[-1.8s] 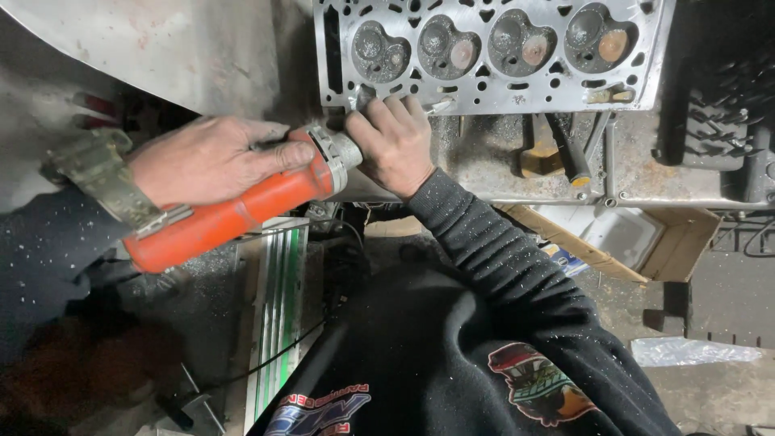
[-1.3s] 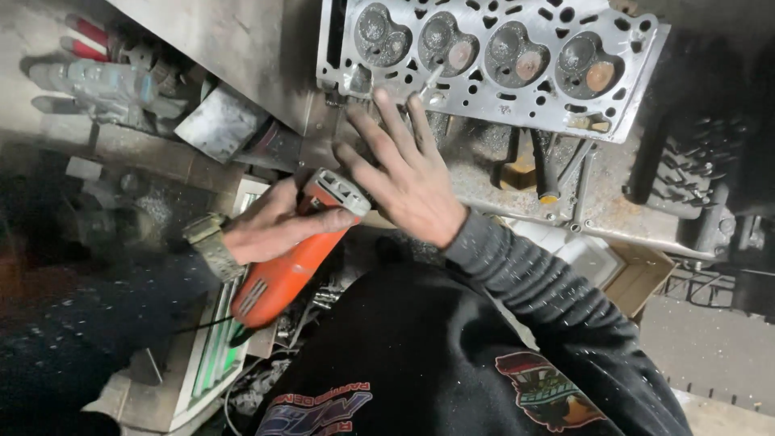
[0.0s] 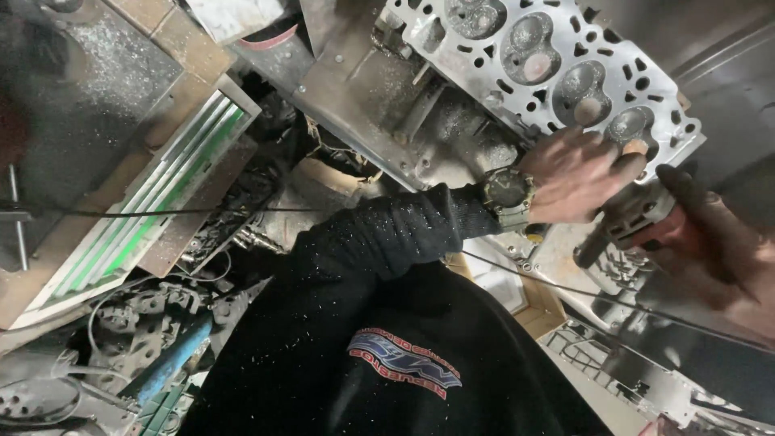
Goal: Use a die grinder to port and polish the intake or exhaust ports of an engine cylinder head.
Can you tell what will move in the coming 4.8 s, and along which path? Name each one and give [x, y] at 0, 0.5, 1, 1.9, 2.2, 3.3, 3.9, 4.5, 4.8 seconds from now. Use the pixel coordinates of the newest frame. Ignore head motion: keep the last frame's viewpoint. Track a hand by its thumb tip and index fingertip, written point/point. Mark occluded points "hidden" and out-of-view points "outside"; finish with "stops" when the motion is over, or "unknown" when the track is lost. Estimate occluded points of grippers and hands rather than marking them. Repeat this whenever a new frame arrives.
orange die grinder: [666, 228] [670, 202] [673, 197] [678, 197] [685, 220] [641, 255] [639, 256] stops
left hand: [617, 164]/[639, 155] [621, 183]/[622, 133] [618, 174]/[629, 131] [610, 174]/[644, 131] [622, 179]/[660, 143] [589, 182]/[608, 164] [605, 187]/[601, 162] [600, 173]/[605, 165] [600, 194]/[604, 171]
right hand: [680, 256]/[666, 186] [664, 228]/[661, 148] [668, 221]/[663, 144] [675, 228]/[672, 145] [679, 250]/[682, 161] [636, 273]/[647, 197] [641, 271]/[640, 197] stops

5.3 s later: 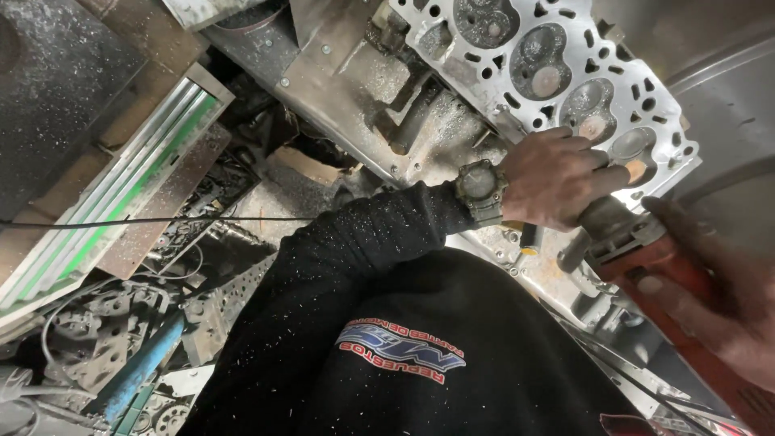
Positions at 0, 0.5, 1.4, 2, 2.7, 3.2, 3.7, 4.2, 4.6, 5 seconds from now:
orange die grinder: [654, 269] [641, 276] [607, 308] [651, 260] [685, 222] [670, 222] [631, 261] [598, 297] [598, 288] [577, 300]
left hand: [620, 210]/[609, 180] [613, 218]/[599, 190] [585, 222]/[593, 209] [619, 220]/[612, 179] [631, 159]/[636, 140] [615, 153]/[619, 138] [566, 185]/[583, 174] [561, 221]/[575, 206] [559, 211]/[575, 198] [546, 214]/[557, 201]
right hand: [658, 291]/[651, 210] [650, 298]/[640, 224] [617, 319]/[623, 251] [651, 281]/[643, 204] [658, 234]/[650, 178] [643, 251]/[638, 161] [621, 264]/[627, 206] [599, 301]/[608, 233] [598, 297]/[613, 229] [573, 300]/[583, 235]

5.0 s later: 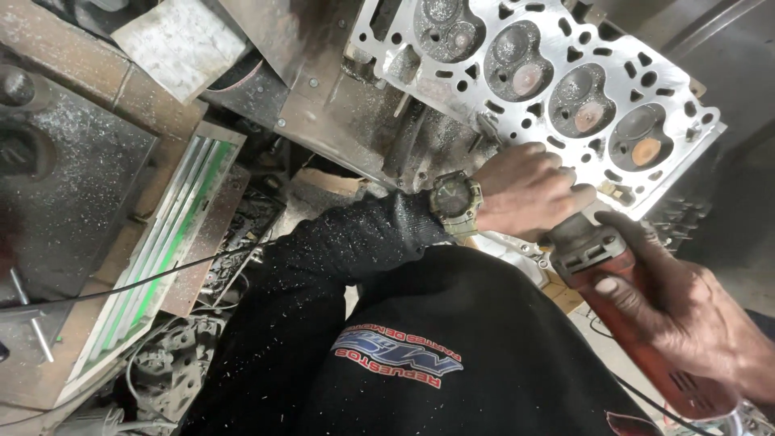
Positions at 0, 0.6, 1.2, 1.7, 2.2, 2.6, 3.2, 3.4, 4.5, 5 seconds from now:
orange die grinder: [612, 283] [607, 279] [609, 269] [609, 262] [609, 258] [599, 261] [610, 262] [616, 259] [628, 251] [627, 247]
left hand: [564, 196]/[573, 181] [562, 192]/[565, 186] [563, 182]/[568, 174] [566, 177]/[557, 173] [566, 178]/[560, 169] [548, 172]/[543, 177] [561, 178]/[564, 174] [570, 184]/[573, 175] [585, 189]/[588, 165] [603, 182]/[589, 159]
right hand: [605, 285]/[607, 214] [604, 281]/[606, 214] [609, 278]/[608, 206] [609, 272]/[613, 202] [611, 267]/[608, 199] [603, 269]/[596, 207] [613, 269]/[619, 205] [616, 268]/[623, 202] [616, 264]/[614, 194] [614, 258]/[621, 187]

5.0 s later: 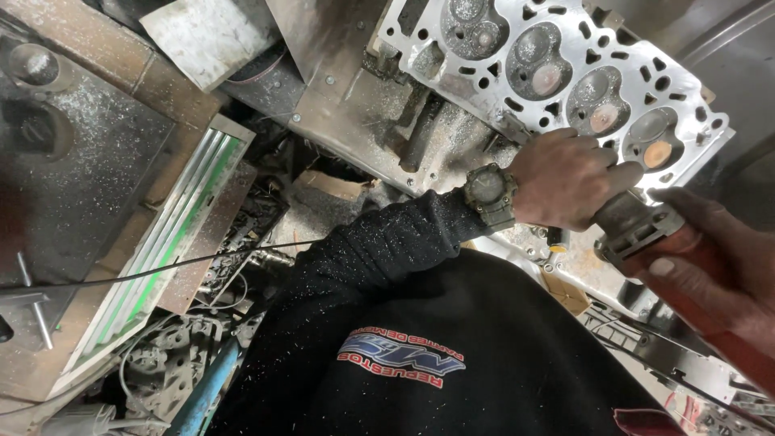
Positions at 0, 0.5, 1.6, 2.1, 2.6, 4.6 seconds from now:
orange die grinder: [664, 257] [669, 256] [673, 256] [644, 270] [632, 277] [481, 287]
left hand: [634, 192]/[621, 168] [641, 190]/[634, 166] [633, 187]/[639, 168] [601, 215]/[620, 191] [594, 216]/[598, 195] [510, 222]/[498, 218]
right hand: [657, 267]/[662, 196] [671, 269]/[666, 195] [670, 270]/[672, 196] [647, 287]/[660, 223] [635, 284]/[643, 223] [468, 257]/[512, 235]

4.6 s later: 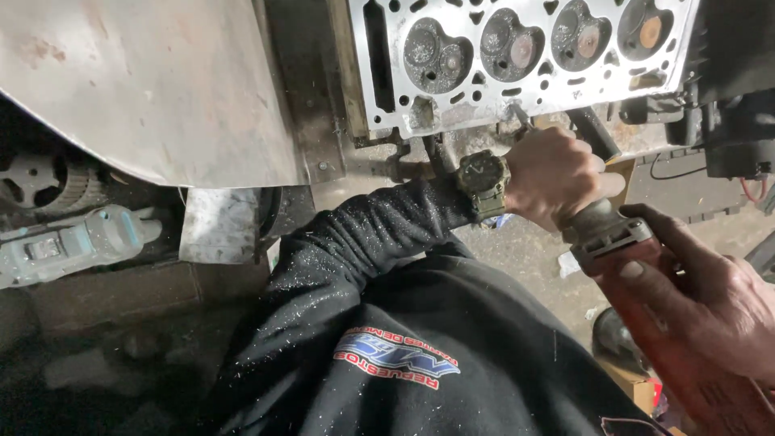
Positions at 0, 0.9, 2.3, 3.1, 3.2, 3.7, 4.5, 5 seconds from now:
orange die grinder: [632, 271] [638, 252] [549, 255] [570, 227] [566, 221] [577, 217] [581, 239] [583, 237]
left hand: [592, 183]/[579, 186] [640, 161]/[671, 158] [518, 200]/[509, 237] [570, 139]/[523, 216] [564, 134]/[520, 213] [581, 133]/[536, 211] [560, 145]/[528, 225] [580, 148]/[533, 233]
right hand: [629, 276]/[636, 220] [643, 270]/[657, 197] [592, 128]/[581, 139] [612, 100]/[595, 112] [612, 100]/[595, 112] [616, 99]/[594, 111] [627, 106]/[599, 118] [617, 107]/[592, 120]

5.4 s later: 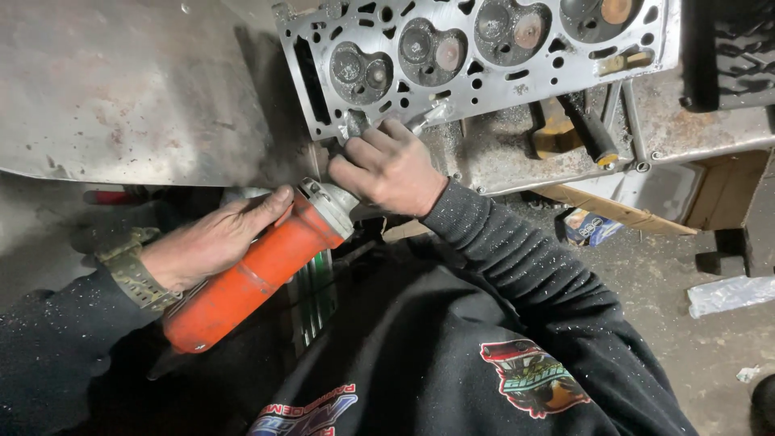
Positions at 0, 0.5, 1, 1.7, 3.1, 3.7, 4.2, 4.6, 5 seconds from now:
orange die grinder: [282, 249] [284, 257] [286, 258] [284, 261] [297, 263] [279, 255] [285, 254] [292, 255] [292, 256]
left hand: [286, 187]/[280, 242] [284, 192]/[287, 247] [283, 191]/[281, 248] [282, 192]/[280, 251] [284, 234]/[299, 216] [285, 184]/[285, 243] [268, 216]/[294, 203] [282, 213]/[306, 213] [275, 229]/[300, 200]

